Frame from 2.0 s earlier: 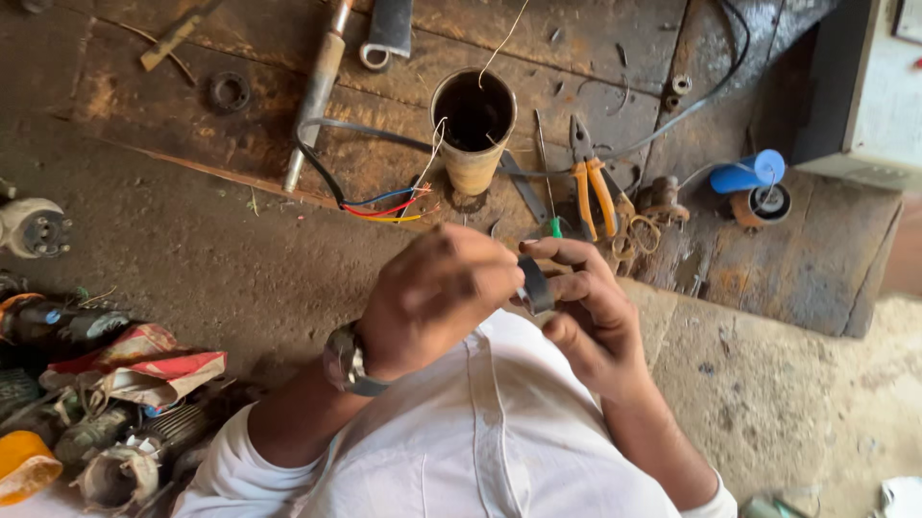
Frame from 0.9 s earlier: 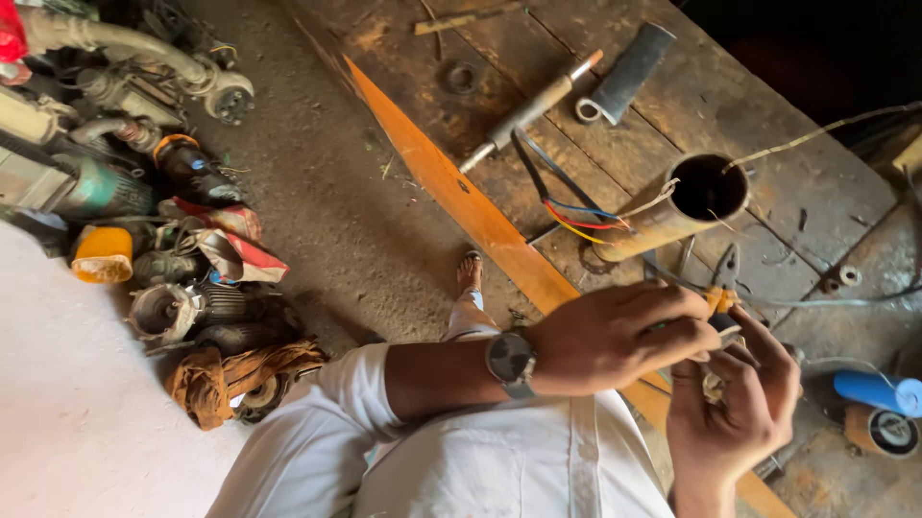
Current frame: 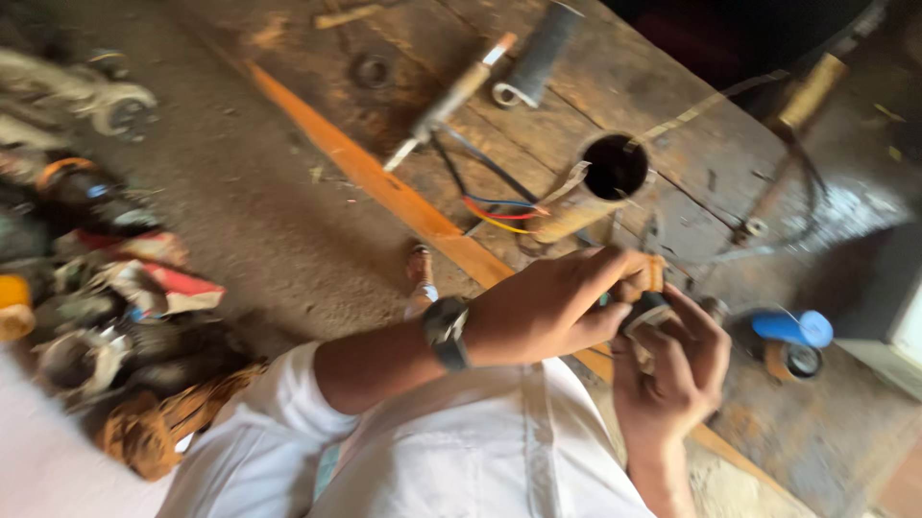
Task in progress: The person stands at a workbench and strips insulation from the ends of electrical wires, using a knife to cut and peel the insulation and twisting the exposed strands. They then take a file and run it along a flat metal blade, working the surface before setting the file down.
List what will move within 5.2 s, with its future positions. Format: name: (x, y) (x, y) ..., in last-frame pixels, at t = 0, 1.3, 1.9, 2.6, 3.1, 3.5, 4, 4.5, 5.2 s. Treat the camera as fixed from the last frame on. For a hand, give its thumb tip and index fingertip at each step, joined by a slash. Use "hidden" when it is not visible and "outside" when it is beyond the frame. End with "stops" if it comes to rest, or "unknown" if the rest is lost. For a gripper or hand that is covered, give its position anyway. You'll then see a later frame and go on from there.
black electrical tape roll: (645, 309) (599, 317) (603, 319) (582, 280) (585, 280) (578, 273) (547, 240) (542, 224) (552, 234)
black cable with red, blue and yellow wires: (467, 199) (467, 199) (467, 199) (452, 180) (456, 182) (457, 183) (450, 178) (445, 163) (444, 166)
left hand: (626, 314)/(642, 269) (586, 335)/(574, 300) (515, 254)/(508, 227) (532, 233)/(533, 189) (522, 232)/(541, 195) (547, 206)/(525, 206) (520, 219)/(517, 196) (524, 213)/(521, 176) (516, 210)/(516, 199)
right hand: (618, 325)/(638, 331) (564, 333)/(622, 296) (575, 338)/(619, 287) (555, 302)/(593, 250) (558, 303)/(597, 250) (545, 292)/(591, 249) (556, 259)/(580, 235) (534, 244)/(567, 230) (552, 264)/(580, 244)

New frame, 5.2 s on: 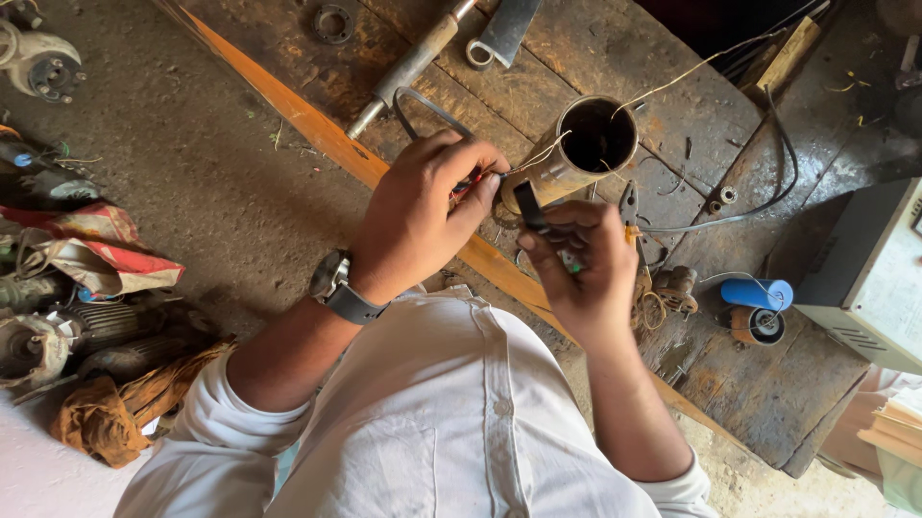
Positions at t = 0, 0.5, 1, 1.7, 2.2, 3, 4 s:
black electrical tape roll: (529, 206) (508, 189) (521, 149) (512, 156) (533, 136) (521, 190) (515, 191)
black cable with red, blue and yellow wires: (413, 135) (416, 138) (416, 134) (414, 121) (412, 126) (407, 119) (418, 117)
left hand: (492, 181)/(492, 169) (492, 180)/(494, 162) (488, 184)/(481, 169) (495, 163)/(479, 157) (508, 168)/(481, 162) (500, 163)/(485, 156) (501, 172)/(494, 167)
right hand: (529, 237)/(557, 216) (509, 219)/(535, 203) (531, 184)/(557, 144) (522, 181)/(527, 167) (546, 170)/(546, 132) (557, 190)/(543, 198) (521, 212)/(508, 191)

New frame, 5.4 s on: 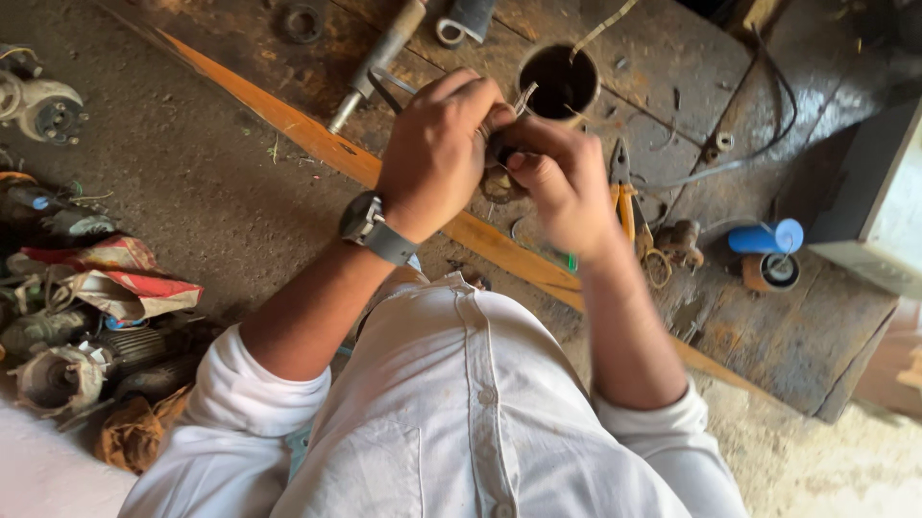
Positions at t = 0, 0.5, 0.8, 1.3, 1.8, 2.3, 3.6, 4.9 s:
black electrical tape roll: (504, 155) (546, 227) hidden hidden hidden hidden hidden (573, 208)
black cable with red, blue and yellow wires: (395, 104) (395, 101) (384, 107) (381, 106) (378, 106) (382, 109) (390, 132) (390, 132)
brass-handled scissors: (650, 252) (650, 252) (650, 252) (650, 252) (650, 252) (650, 252) (650, 252) (641, 276)
wide black rubber sheet: (473, 17) (473, 17) (473, 17) (473, 17) (473, 17) (473, 17) (473, 17) outside
left hand: (485, 109)/(489, 110) (502, 166)/(484, 139) (470, 140)/(490, 121) (493, 120)/(483, 113) (454, 143)/(437, 138) (470, 160)/(461, 138) (347, 88)/(340, 83) outside
right hand: (507, 153)/(492, 171) (539, 238)/(542, 212) (561, 202)/(564, 185) (545, 167)/(548, 143) (510, 136)/(501, 111) (509, 135)/(502, 121) (512, 313)/(517, 295) (621, 306)/(650, 289)

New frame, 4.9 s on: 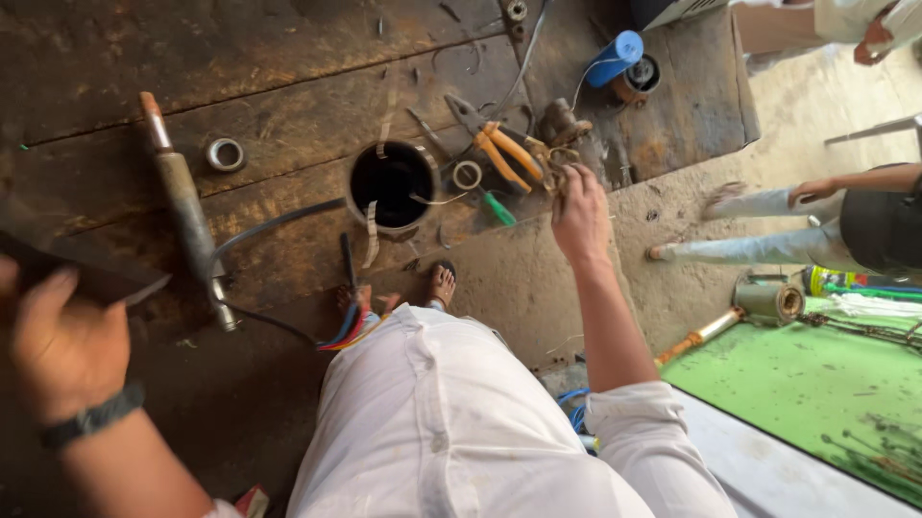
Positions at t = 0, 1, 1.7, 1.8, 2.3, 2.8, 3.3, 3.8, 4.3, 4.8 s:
brass-handled scissors: (550, 158) (577, 201) (380, 287) (375, 303) (349, 295) (305, 289) (291, 290) (295, 282) (278, 280) (276, 284)
wide black rubber sheet: (72, 273) (105, 256) (218, 81) (271, 72) (310, 82) (239, 55) (220, 57) (216, 58) (199, 56) (212, 60)
left hand: (47, 268)/(9, 244) (89, 287)/(63, 276) (220, 153)/(194, 101) (250, 140)/(224, 76) (294, 173)/(272, 103) (244, 164)/(214, 91) (228, 164)/(202, 94) (216, 138)/(189, 89) (206, 149)/(175, 86) (209, 147)/(175, 81)
right hand: (557, 191)/(565, 160) (577, 244)/(580, 253) (403, 376)/(421, 356) (405, 388)/(416, 358) (358, 368)/(367, 322) (312, 368)/(359, 345) (299, 370)/(344, 342) (299, 359)/(348, 341) (279, 356)/(320, 324) (274, 362)/(313, 317)

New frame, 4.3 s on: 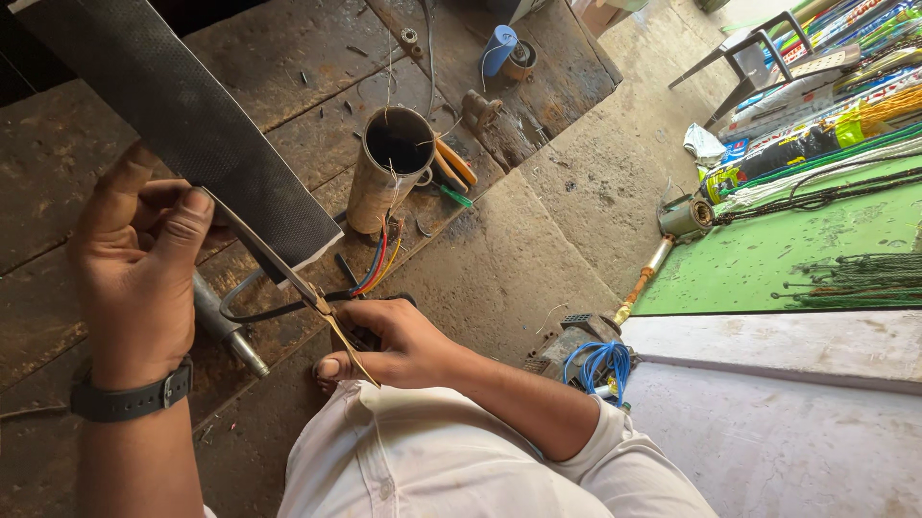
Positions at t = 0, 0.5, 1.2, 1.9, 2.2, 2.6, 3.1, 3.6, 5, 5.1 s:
brass-handled scissors: (307, 292) (307, 294) (297, 299) (381, 258) (381, 249) (385, 248) (389, 240) (394, 240) (369, 211) (366, 210)
wide black rubber sheet: (180, 122) (190, 123) (194, 132) (308, 115) (300, 107) (326, 106) (332, 123) (345, 145) (304, 139) (321, 126)
narrow black rubber strip: hidden hidden hidden hidden hidden hidden hidden hidden (331, 256) (348, 245)
left hand: (202, 205)/(162, 156) (202, 204)/(160, 152) (187, 214)/(149, 161) (293, 175)/(239, 108) (291, 168)/(236, 102) (310, 163)/(257, 96) (291, 136)/(239, 83) (312, 168)/(244, 97) (302, 179)/(214, 127) (304, 181)/(262, 144)
right hand: (324, 373)/(344, 342) (324, 376)/(336, 337) (311, 382)/(343, 351) (396, 327)/(392, 313) (400, 318)/(406, 314) (402, 306)/(399, 304) (403, 307)/(413, 303) (403, 297)/(410, 295) (384, 268)/(389, 267) (382, 270)/(390, 269)

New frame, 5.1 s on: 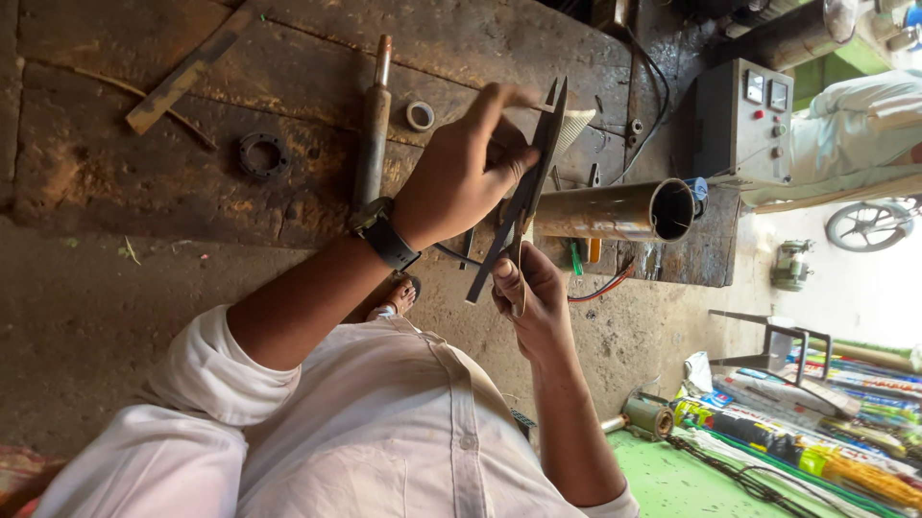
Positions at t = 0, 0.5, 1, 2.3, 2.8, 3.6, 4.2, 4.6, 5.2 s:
brass-handled scissors: (527, 213) (467, 147) (425, 199) (459, 207) (508, 335) (576, 246) (643, 253) stops
wide black rubber sheet: (569, 135) (497, 120) (351, 125) stops
narrow black rubber strip: (507, 226) (445, 167) (205, 67) (425, 142) (249, 149) (461, 308) (582, 292) (595, 302) (605, 310)
left hand: (529, 159)/(529, 111) (459, 119)/(458, 119) (207, 26)/(202, 30) (435, 132)/(424, 123) (283, 166)/(257, 128) (454, 300)/(452, 290) (587, 288)/(579, 287) (600, 306)/(592, 301) (616, 311)/(604, 305)
right hand: (501, 263)/(496, 265) (466, 210)/(460, 225) (420, 255)/(429, 266) (440, 255)/(439, 271) (527, 394)/(532, 373) (565, 247)/(573, 240) (582, 298)/(597, 282) (587, 308)/(599, 297) (597, 315)/(604, 299)

